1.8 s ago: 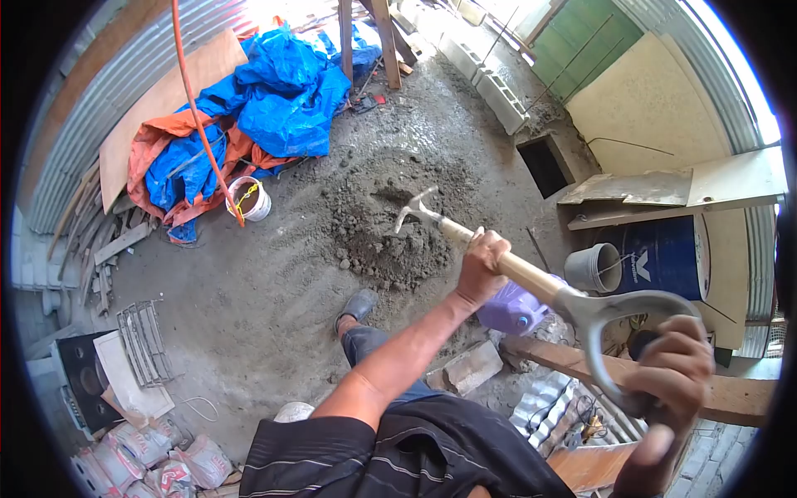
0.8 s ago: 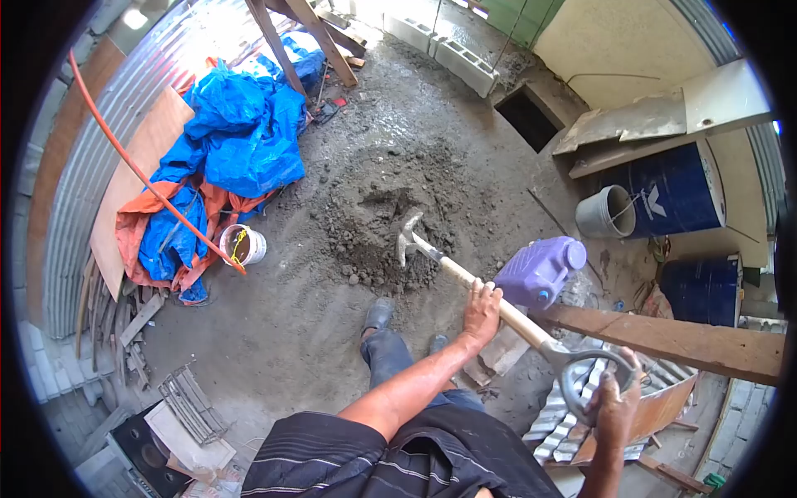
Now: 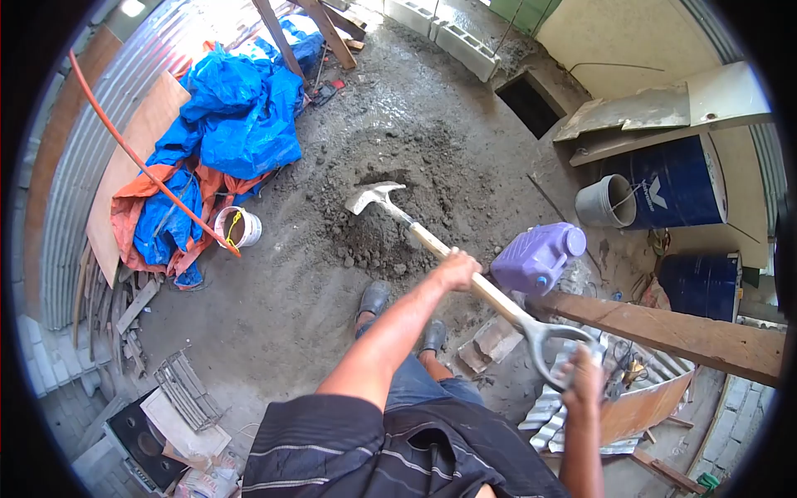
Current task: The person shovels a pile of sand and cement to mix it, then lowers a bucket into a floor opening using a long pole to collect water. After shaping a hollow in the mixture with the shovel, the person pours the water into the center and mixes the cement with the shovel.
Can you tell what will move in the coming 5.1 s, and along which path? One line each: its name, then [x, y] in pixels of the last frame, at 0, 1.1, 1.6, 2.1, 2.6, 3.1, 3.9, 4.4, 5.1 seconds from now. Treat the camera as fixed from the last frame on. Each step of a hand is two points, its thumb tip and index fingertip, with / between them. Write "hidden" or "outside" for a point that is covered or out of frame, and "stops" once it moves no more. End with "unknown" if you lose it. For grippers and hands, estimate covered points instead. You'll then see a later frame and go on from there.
shovel with wooden shaft and grey D-handle: [471, 276] [490, 253] [495, 259] [487, 254] [605, 366] [599, 370] [575, 330] [560, 329] [560, 329]
long orange pole: [141, 164] [141, 164] [141, 164] [141, 164] [141, 164] [141, 164] [141, 164] [141, 164] [84, 174]
small white bucket with yellow rope: [238, 227] [238, 227] [238, 227] [238, 227] [238, 227] [238, 227] [238, 227] [238, 227] [158, 201]
left hand: [469, 278]/[473, 279] [495, 255]/[497, 252] [493, 261]/[496, 261] [473, 251]/[476, 249] [585, 370]/[594, 357] [570, 362]/[582, 331] [303, 401]/[292, 392] [121, 194]/[109, 202] [97, 159]/[99, 174]
right hand: [578, 346]/[578, 352] [608, 293]/[614, 274] [613, 301]/[619, 280] [584, 287]/[591, 264] unknown

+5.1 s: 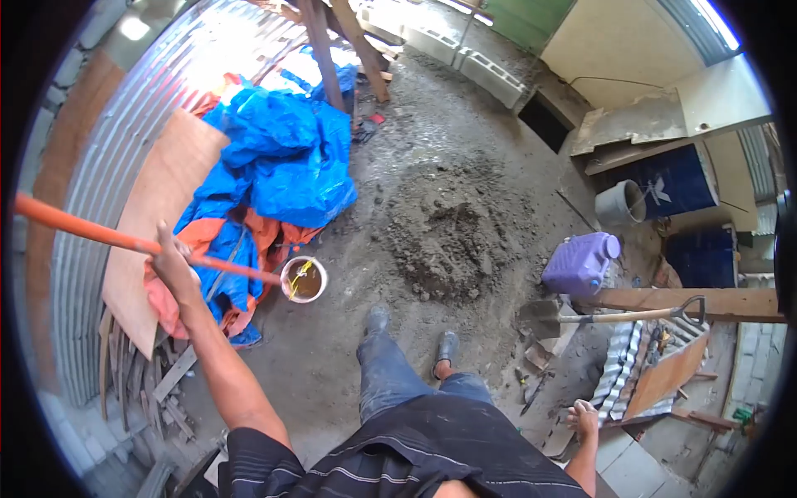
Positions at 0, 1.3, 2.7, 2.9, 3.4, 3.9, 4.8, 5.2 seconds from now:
long orange pole: [156, 249] [476, 426] [467, 201] [387, 452] [203, 106] [202, 110] [201, 113] [232, 186]
small white bucket with yellow rope: [304, 279] [478, 295] [462, 292] [444, 293] hidden hidden [311, 274] [323, 271]
right hand: [578, 404]/[576, 401] [502, 342]/[502, 333] [479, 333]/[486, 329] [470, 349]/[471, 341] [508, 335]/[509, 328] unknown

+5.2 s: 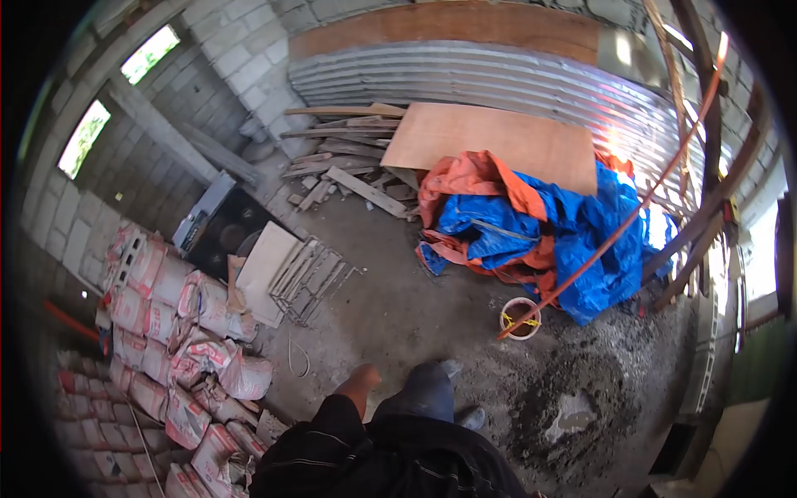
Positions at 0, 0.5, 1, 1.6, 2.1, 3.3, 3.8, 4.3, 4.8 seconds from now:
left hand: [382, 381]/[376, 377] [367, 340]/[364, 339] [305, 279]/[306, 284] [316, 249]/[315, 256] [292, 209]/[290, 216] [269, 174]/[269, 181] [270, 180]/[270, 187] [268, 184]/[268, 190] [266, 192]/[267, 198]
right hand: [541, 487]/[533, 490] [526, 392]/[522, 398] [455, 280]/[456, 285] [418, 155]/[421, 158] [371, 147]/[373, 148] [320, 115]/[320, 115] [323, 121]/[323, 120] [311, 118]/[313, 118] [314, 122]/[314, 122]

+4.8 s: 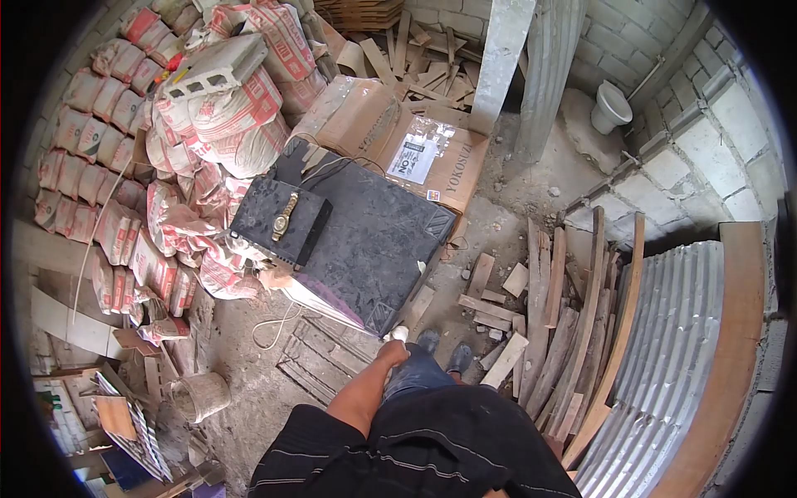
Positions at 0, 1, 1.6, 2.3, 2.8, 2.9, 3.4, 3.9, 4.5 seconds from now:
left hand: [409, 354]/[402, 348] [417, 346]/[409, 341] [409, 344]/[401, 336] [368, 432]/[363, 430] [351, 446]/[349, 446] [345, 451]/[344, 449] outside outside outside
right hand: [541, 437]/[540, 438] [547, 428]/[547, 431] [545, 422]/[547, 420] [524, 439]/[526, 438] [514, 439]/[515, 439] [507, 437]/[509, 438] [431, 462]/[433, 461] [340, 468]/[342, 468] [309, 460]/[313, 459]

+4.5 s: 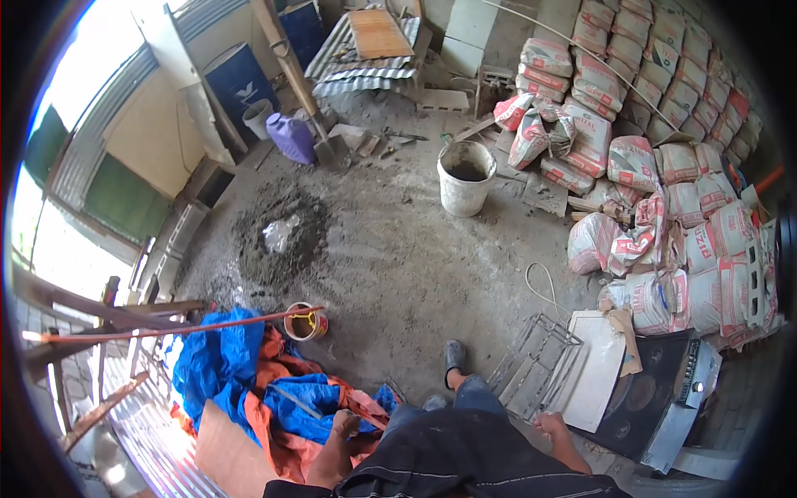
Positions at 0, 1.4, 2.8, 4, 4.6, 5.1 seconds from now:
shovel with wooden shaft and grey D-handle: [305, 100] [305, 100] [305, 100] [295, 83] [268, 90] [276, 109]
left hand: [359, 421]/[359, 420] [290, 242]/[291, 249] [261, 202]/[263, 205] [286, 153]/[289, 156] [302, 216]/[305, 219] [296, 198]/[298, 202]
right hand: [539, 416]/[538, 420] [439, 197]/[439, 199] [283, 33]/[286, 30] [268, 39]/[272, 41] [241, 48]/[242, 48] [259, 49]/[260, 50]

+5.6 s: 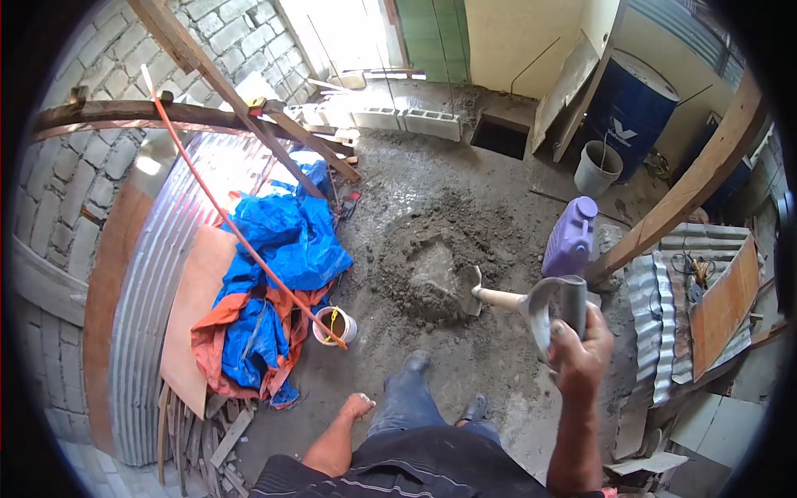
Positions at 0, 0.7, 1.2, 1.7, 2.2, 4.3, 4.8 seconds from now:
shovel with wooden shaft and grey D-handle: [508, 300] [430, 293] [421, 327] [464, 420] [436, 410] [445, 448] [405, 385]
left hand: [375, 403]/[370, 406] [412, 263]/[425, 284] [426, 307]/[424, 310] [479, 387]/[476, 391] [459, 387]/[456, 388] [461, 442]/[457, 444] [419, 371]/[412, 370]
right hand: [562, 322]/[566, 307] [339, 292]/[357, 279] [345, 363]/[355, 343] outside outside outside [415, 480]/[412, 481]

